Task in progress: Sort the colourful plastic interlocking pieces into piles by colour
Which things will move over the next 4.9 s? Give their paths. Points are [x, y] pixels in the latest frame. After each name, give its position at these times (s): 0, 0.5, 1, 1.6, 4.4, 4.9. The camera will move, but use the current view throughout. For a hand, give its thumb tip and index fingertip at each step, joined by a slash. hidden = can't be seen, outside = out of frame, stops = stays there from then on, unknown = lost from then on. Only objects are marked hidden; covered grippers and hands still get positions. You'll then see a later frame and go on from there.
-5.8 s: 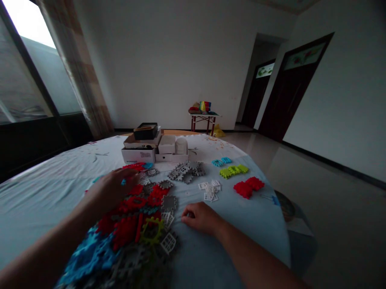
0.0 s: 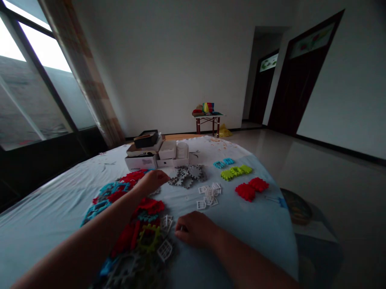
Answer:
grey gear-shaped piece: [155, 192] [154, 190] [149, 193] [180, 170] hidden hidden
left hand: [169, 179]/[166, 182] [157, 190]/[155, 185] [156, 188]/[151, 188] [180, 165]/[177, 166] [177, 168]/[174, 173] unknown
right hand: [178, 236]/[176, 234] [186, 240]/[184, 239] [185, 240]/[183, 241] [184, 241]/[183, 239] [185, 242]/[181, 236] [191, 226]/[187, 224]

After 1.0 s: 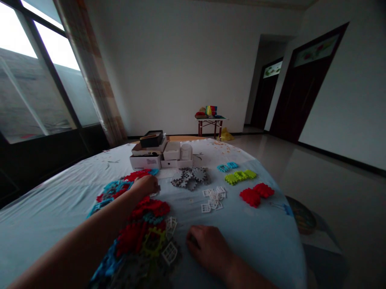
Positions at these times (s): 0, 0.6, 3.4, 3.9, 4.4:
grey gear-shaped piece: [155, 193] [186, 171] hidden hidden hidden
red interlocking piece: [154, 207] [154, 207] [154, 207] [154, 207] [245, 195]
left hand: [161, 188]/[155, 188] [185, 166]/[182, 167] [185, 169]/[181, 174] unknown
right hand: [191, 242]/[188, 243] [190, 244]/[188, 242] [190, 245]/[186, 238] [197, 228]/[193, 226] [243, 193]/[242, 187]

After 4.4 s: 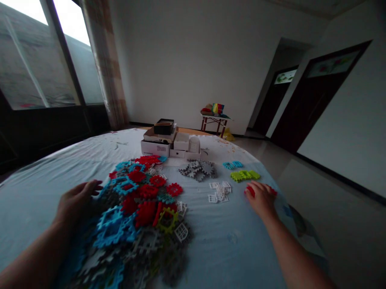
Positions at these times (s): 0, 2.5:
red interlocking piece: [251, 191] [265, 190]
right hand: [248, 189]/[248, 185] [232, 178]/[229, 176]

